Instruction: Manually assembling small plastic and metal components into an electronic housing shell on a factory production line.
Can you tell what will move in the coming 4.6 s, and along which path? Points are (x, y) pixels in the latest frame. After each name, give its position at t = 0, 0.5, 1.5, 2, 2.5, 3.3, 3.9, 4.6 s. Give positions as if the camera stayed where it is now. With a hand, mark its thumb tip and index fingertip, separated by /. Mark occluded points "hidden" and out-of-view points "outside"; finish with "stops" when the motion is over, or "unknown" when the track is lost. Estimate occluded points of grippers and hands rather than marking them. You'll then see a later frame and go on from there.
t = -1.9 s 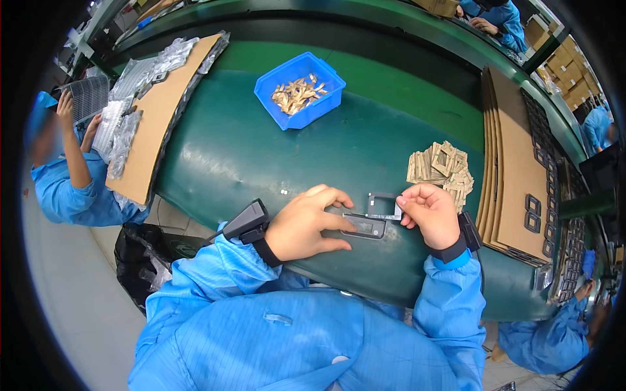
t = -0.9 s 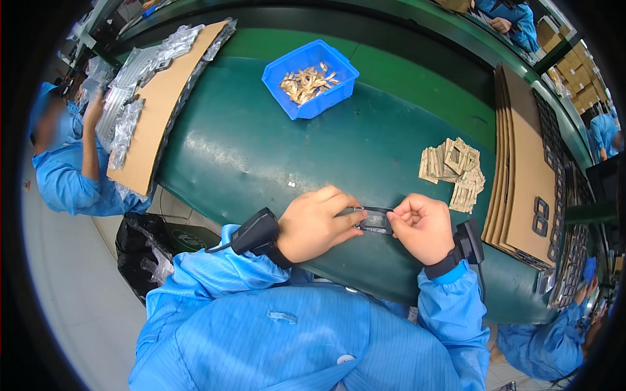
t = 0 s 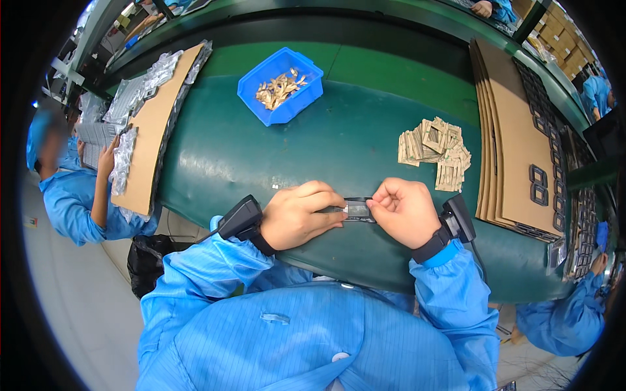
black plastic housing shell: (356, 210) (355, 210) (358, 208) (359, 208) (354, 205) (354, 210) (353, 212) (364, 195)
left hand: (337, 225)/(345, 217) (337, 229)/(350, 218) (339, 231)/(346, 219) (343, 232)/(346, 218) (338, 182)/(339, 174) (348, 189)/(353, 180) (352, 188)/(353, 182) (367, 181)/(372, 174)
right hand: (372, 203)/(378, 206) (369, 200)/(375, 199) (373, 200)/(375, 197) (373, 199)/(374, 193) (372, 196)/(377, 193) (372, 195)/(372, 192) (369, 193)/(377, 197) (370, 182)/(380, 175)

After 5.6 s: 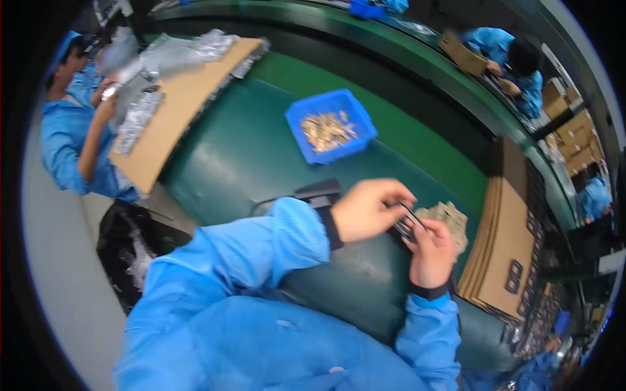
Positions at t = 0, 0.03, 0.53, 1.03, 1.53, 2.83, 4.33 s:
black plastic housing shell: (407, 221) (410, 221) (412, 218) (426, 218) (423, 231) (417, 238) (416, 232)
tan backing paper strip: hidden hidden (416, 216) (390, 147) hidden hidden hidden
left hand: (408, 215)/(410, 204) (408, 212)/(409, 200) (410, 206)/(410, 203) (369, 139)/(367, 136) (407, 210)/(419, 193) (414, 236)/(423, 227) (413, 221)/(416, 212)
right hand: (422, 230)/(425, 222) (420, 229)/(425, 222) (403, 244)/(419, 231) (424, 230)/(434, 218) (434, 232)/(431, 225) (424, 235)/(421, 231) (422, 226)/(423, 215)

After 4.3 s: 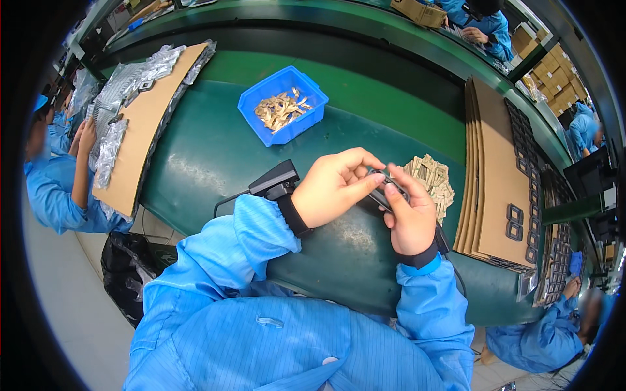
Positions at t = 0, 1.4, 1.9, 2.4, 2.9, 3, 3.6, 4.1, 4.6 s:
black plastic housing shell: (386, 191) (383, 201) (392, 187) (392, 209) (392, 220) (393, 221) (392, 231) (394, 233) (393, 226)
left hand: (378, 179)/(380, 169) (373, 167)/(371, 182) (376, 168)/(381, 166) (377, 211)/(374, 214) (378, 219)/(370, 222) (378, 221)/(369, 224) (378, 234)/(373, 229) (374, 236)/(368, 231) (373, 230)/(370, 225)
right hand: (391, 182)/(390, 171) (396, 189)/(394, 193) (403, 186)/(402, 188) (399, 199)/(412, 173) (407, 208)/(396, 203) (408, 208)/(396, 204) (408, 214)/(400, 212) (405, 221)/(400, 215) (403, 214)/(403, 205)

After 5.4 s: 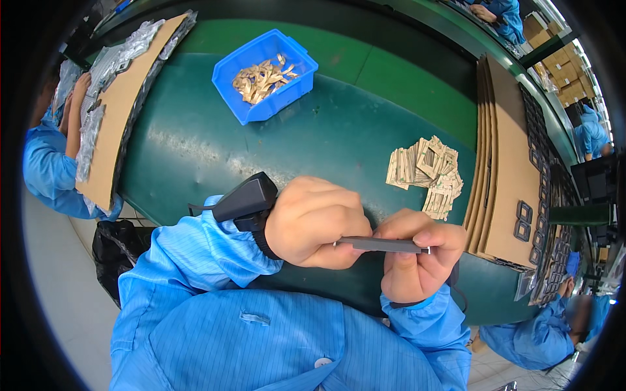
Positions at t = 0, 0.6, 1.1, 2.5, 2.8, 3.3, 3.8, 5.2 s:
black plastic housing shell: (382, 244) (383, 239) (383, 238) (379, 232) (378, 234) (377, 237) (391, 231) (392, 259)
right hand: (397, 251)/(418, 235) (406, 249)/(404, 229) (406, 245)/(403, 228) (437, 206)/(395, 208) (439, 218)/(397, 210) (444, 222)/(400, 216) (408, 219)/(390, 203) (401, 246)/(395, 246)

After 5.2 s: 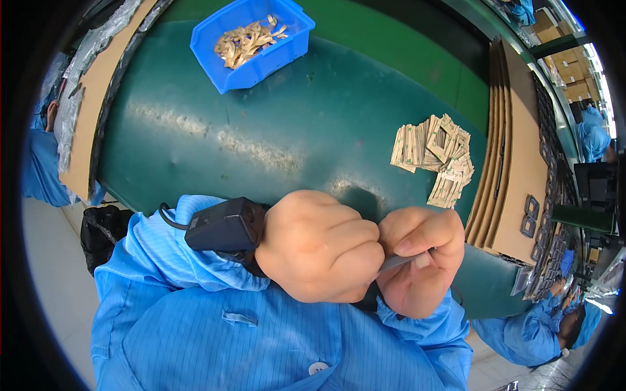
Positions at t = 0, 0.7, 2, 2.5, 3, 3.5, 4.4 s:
black plastic housing shell: (399, 261) (395, 230) (401, 250) (409, 184) (387, 172) (394, 167) (393, 171)
left hand: (358, 265)/(352, 253) (367, 231)/(348, 231) (369, 254)/(356, 248) (387, 192)/(375, 189) (396, 170)/(385, 152) (390, 168)/(401, 144) (371, 161)/(374, 150)
right hand: (411, 247)/(405, 248) (399, 224)/(402, 204) (403, 244)/(410, 235) (413, 188)/(405, 163) (376, 168)/(378, 164) (418, 169)/(413, 151) (376, 221)/(407, 166)

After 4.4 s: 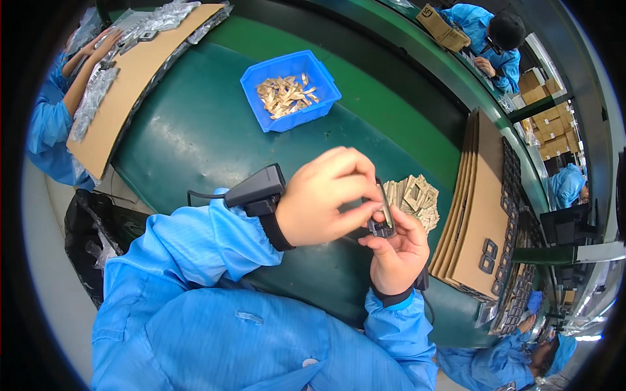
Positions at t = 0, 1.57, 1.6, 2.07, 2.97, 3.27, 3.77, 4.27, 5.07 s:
black plastic housing shell: (380, 210) (377, 210) (378, 211) (378, 215) (381, 227) (381, 229) (380, 233) (375, 224) (352, 234)
left hand: (367, 202)/(371, 194) (289, 89)/(286, 86) (287, 87)/(283, 84) (283, 76)/(280, 73) (369, 226)/(385, 207) (367, 227)/(383, 212) (368, 223)/(380, 213) (362, 210)/(370, 203) (370, 184)/(346, 206)
right hand: (365, 245)/(390, 209) (376, 224)/(384, 205) (380, 222)/(386, 205) (401, 214)/(389, 203) (392, 226)/(391, 218) (390, 226)/(391, 218) (393, 226)/(390, 219) (413, 213)/(383, 206) (391, 213)/(362, 216)

